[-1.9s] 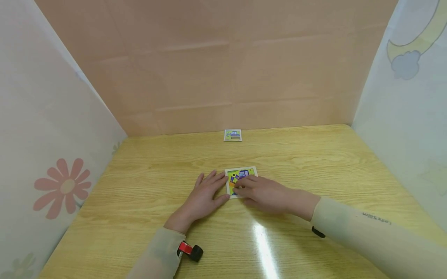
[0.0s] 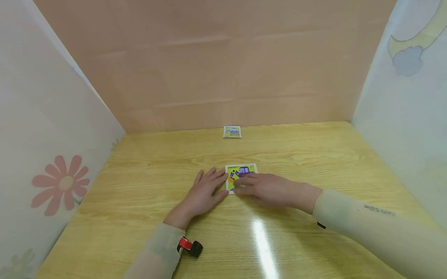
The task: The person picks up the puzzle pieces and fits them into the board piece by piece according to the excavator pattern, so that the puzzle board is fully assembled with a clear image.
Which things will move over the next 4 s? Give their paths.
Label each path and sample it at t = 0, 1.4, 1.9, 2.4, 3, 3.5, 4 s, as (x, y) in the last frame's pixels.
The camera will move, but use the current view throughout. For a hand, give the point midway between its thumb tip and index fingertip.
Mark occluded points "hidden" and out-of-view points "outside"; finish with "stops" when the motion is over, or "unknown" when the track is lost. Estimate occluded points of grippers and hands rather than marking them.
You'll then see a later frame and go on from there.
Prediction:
right hand: (245, 197) (245, 192) (245, 192) (257, 180) (288, 181) (307, 189) (316, 198)

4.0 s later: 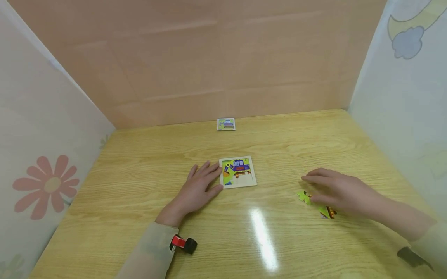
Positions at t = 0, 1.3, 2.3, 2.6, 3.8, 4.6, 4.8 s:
green jigsaw piece with track end: (305, 197) (306, 196) (302, 189) (287, 182) (235, 176) stops
right hand: (312, 191) (312, 202) (310, 193) (295, 186) (247, 181) (243, 184) (242, 185)

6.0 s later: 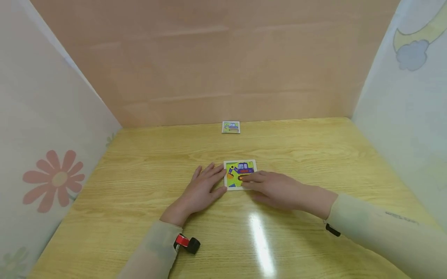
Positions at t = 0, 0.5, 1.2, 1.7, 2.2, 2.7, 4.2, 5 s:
right hand: (251, 192) (249, 193) (247, 191) (248, 191) (255, 190) (258, 189) (332, 215) (335, 219)

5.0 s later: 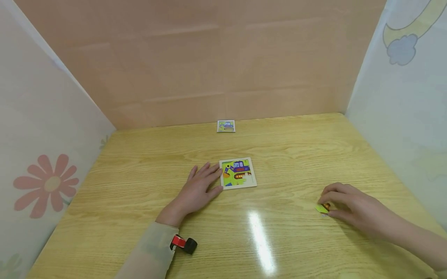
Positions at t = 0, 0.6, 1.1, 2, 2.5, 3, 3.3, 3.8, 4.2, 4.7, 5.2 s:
green jigsaw piece with red-orange track: (324, 208) (325, 205) (325, 204) (320, 201) (318, 202) (282, 184) (265, 178) (250, 178) (247, 179) (247, 179) hidden
right hand: (330, 214) (329, 213) (332, 211) (327, 206) (324, 206) (289, 188) (270, 182) (255, 181) stops

